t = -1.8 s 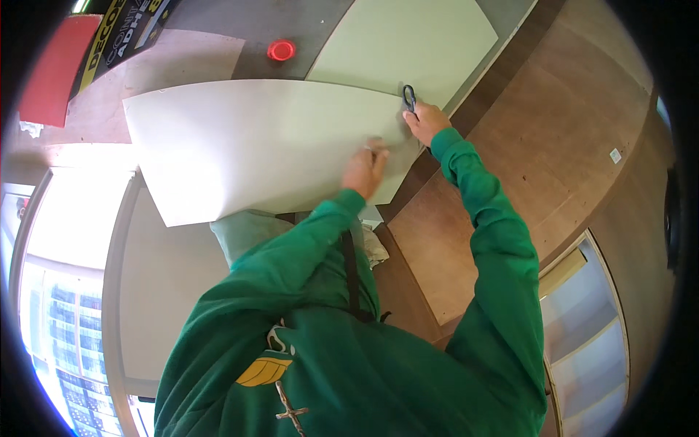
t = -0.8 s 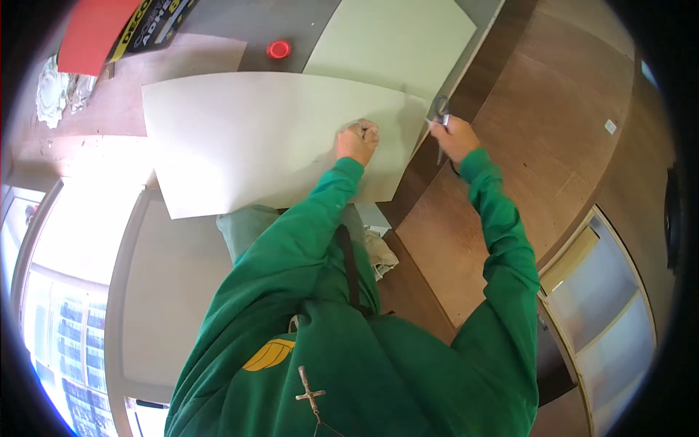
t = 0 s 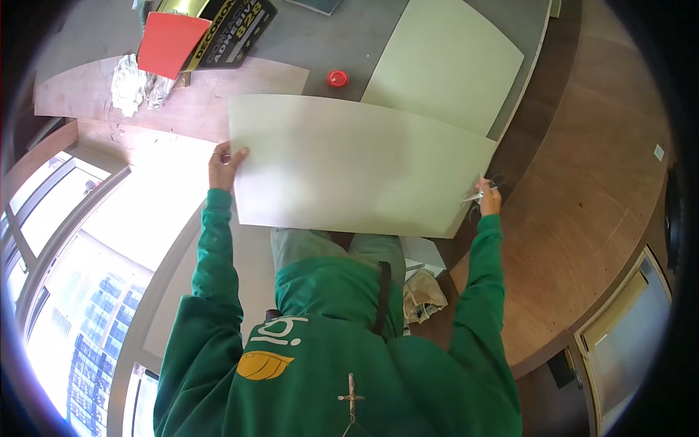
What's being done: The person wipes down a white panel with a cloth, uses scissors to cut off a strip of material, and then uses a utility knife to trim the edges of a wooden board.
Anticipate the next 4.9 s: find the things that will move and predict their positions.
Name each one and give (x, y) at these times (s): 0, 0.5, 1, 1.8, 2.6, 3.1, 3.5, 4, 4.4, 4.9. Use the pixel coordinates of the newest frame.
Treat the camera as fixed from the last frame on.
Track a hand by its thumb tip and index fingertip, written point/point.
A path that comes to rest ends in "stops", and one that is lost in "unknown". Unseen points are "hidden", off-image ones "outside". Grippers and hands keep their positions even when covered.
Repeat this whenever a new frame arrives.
pale laminated wooden panel: (355, 169) (398, 174) (369, 156) (373, 160) (366, 164) (347, 153) (361, 162) (365, 163) (357, 157) (362, 156)
black-handled scissors: (481, 196) (517, 198) (386, 196) (377, 194) (363, 148) (367, 133) (374, 132) (384, 125) (378, 130) (386, 133)
left hand: (246, 150)/(235, 144) (324, 120)/(315, 89) (325, 137)/(326, 117) (335, 140)/(326, 125) (335, 131)/(327, 120) (324, 113)/(323, 98) (360, 177)/(380, 181) (369, 147)/(377, 154) (371, 157)/(383, 167) (324, 152)/(327, 148)
right hand: (485, 178)/(477, 182) (519, 185)/(519, 182) (389, 183)/(382, 188) (371, 176)/(363, 186) (352, 140)/(359, 153) (356, 128)/(363, 142) (363, 125)/(370, 139) (367, 121)/(385, 126) (361, 124)/(381, 131) (375, 123)/(387, 135)

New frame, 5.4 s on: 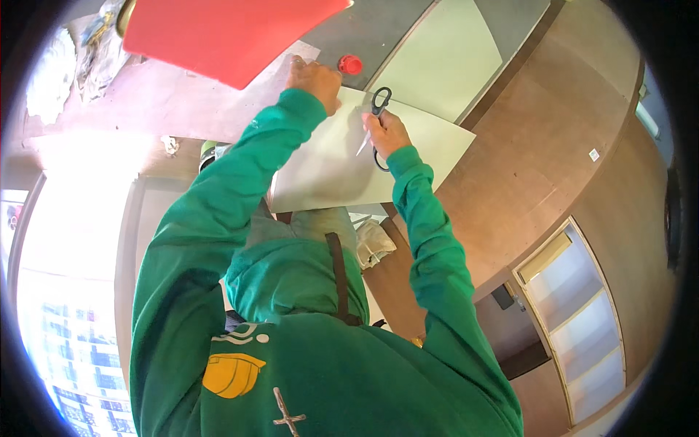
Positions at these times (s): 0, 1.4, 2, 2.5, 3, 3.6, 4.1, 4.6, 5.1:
black-handled scissors: (374, 125) (368, 161) (360, 127) (362, 121) (368, 122) (368, 116) (361, 113) (363, 112) (389, 113)
left hand: (330, 105)/(327, 87) (338, 141)/(333, 122) (329, 105)/(323, 88) (310, 103)/(307, 89) (352, 164)/(357, 165) (365, 149)/(377, 155) (366, 145)/(375, 149) (366, 147)/(375, 151) (321, 129)/(308, 113)
right hand: (365, 116)/(366, 126) (362, 155)/(365, 167) (351, 116)/(363, 126) (353, 114)/(357, 128) (358, 111)/(360, 126) (357, 108)/(360, 121) (352, 105)/(359, 113) (353, 104)/(359, 110) (379, 108)/(386, 115)

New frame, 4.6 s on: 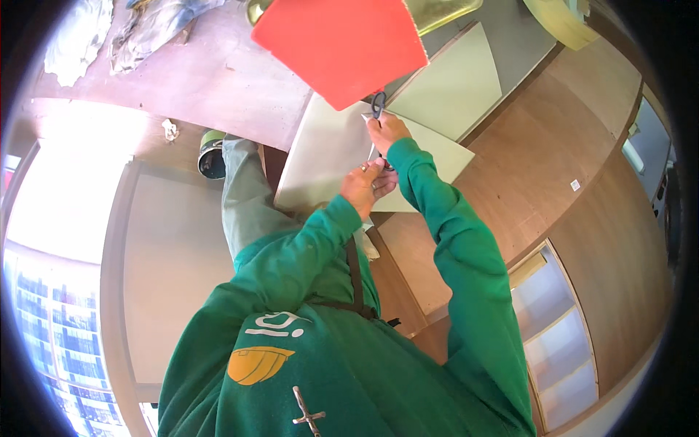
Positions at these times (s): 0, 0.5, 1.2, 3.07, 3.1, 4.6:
pale laminated wooden panel: (360, 156) (374, 156) (380, 155) (390, 166) stops
black-handled scissors: (376, 128) (398, 131) (403, 134) (396, 121) (391, 121) (394, 205)
left hand: (378, 161)/(384, 165) (336, 138)/(326, 122) (413, 170)/(420, 175) (351, 150)/(335, 137) (347, 141)/(329, 127) (346, 110)/(325, 103)
right hand: (369, 119)/(372, 125) (389, 126)/(394, 132) (397, 129)/(399, 134) (385, 123)/(392, 125) (384, 124)/(392, 123) (403, 195)/(394, 189)

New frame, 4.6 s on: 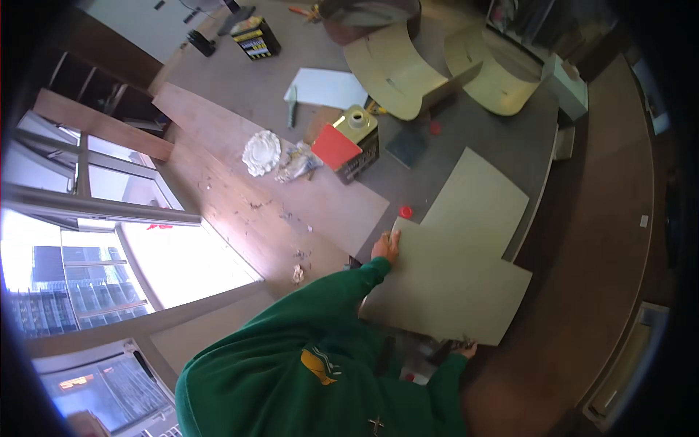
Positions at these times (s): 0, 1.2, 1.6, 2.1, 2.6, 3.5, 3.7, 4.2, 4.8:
pale laminated wooden panel: (446, 284) (302, 111) (225, 162) (259, 145) (240, 136) stops
pale laminated wooden panel: (475, 208) (475, 208) (475, 208) (475, 208) (475, 208) (456, 248) (455, 256) (503, 226) (541, 154)
black-handled scissors: (464, 344) (401, 172) (268, 138) (300, 115) (278, 122) (272, 127) stops
left hand: (397, 232)/(389, 235) (226, 205)/(230, 199) (181, 242)/(191, 240) (217, 197)/(224, 204) (216, 221)/(227, 226) (381, 267)/(379, 262) (389, 263)/(387, 265) (462, 201)/(465, 211) (498, 106)/(520, 138)
right hand: (479, 342)/(470, 338) (433, 142)/(412, 146) (264, 126)/(264, 132) (291, 108)/(292, 118) (267, 125)/(282, 121) (436, 322)/(430, 320) (441, 331)/(438, 330) (521, 326)/(532, 316) (621, 249)/(633, 240)

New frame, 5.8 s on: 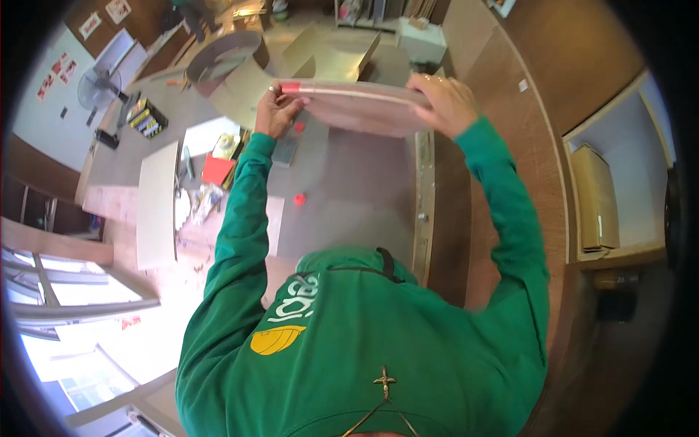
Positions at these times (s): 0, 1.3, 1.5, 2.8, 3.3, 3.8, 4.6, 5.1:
pale laminated wooden panel: (360, 111) (359, 210) stops
white cloth: (181, 210) (181, 210) (181, 210) (181, 210) (156, 203) (176, 229) (337, 258) (386, 263)
left hand: (308, 102)/(297, 87) (190, 216)/(185, 212) (180, 212)/(179, 212) (234, 239)/(234, 235) (145, 205)/(142, 205) (165, 234)/(167, 235) (357, 208)/(361, 201) (356, 210)/(361, 203)
right hand: (417, 107)/(417, 90) (359, 275)/(363, 260) (352, 270)/(354, 256) (327, 249)/(330, 243) (324, 249)/(326, 242) (294, 237)/(302, 227) (337, 246)/(345, 249) (400, 258)/(403, 266)

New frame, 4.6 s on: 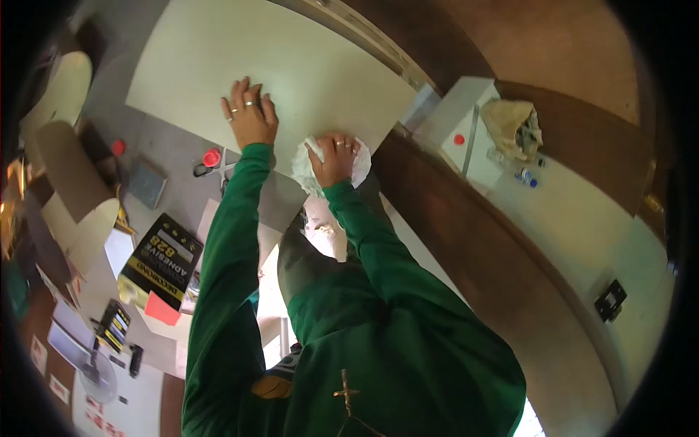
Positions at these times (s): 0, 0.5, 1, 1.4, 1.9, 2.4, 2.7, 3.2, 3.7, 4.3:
white cloth: (328, 164) (373, 101) (357, 140) (383, 97) (397, 123) (340, 146) (330, 160) (334, 129) (342, 138) (359, 123)
right hand: (309, 149)/(319, 142) (380, 76)/(393, 80) (350, 123)/(366, 119) (382, 80)/(395, 80) (398, 108)/(411, 113) (338, 142)/(345, 146) (331, 137)/(338, 133) (349, 116)/(353, 122) (368, 109)/(373, 113) (379, 102)/(381, 109)

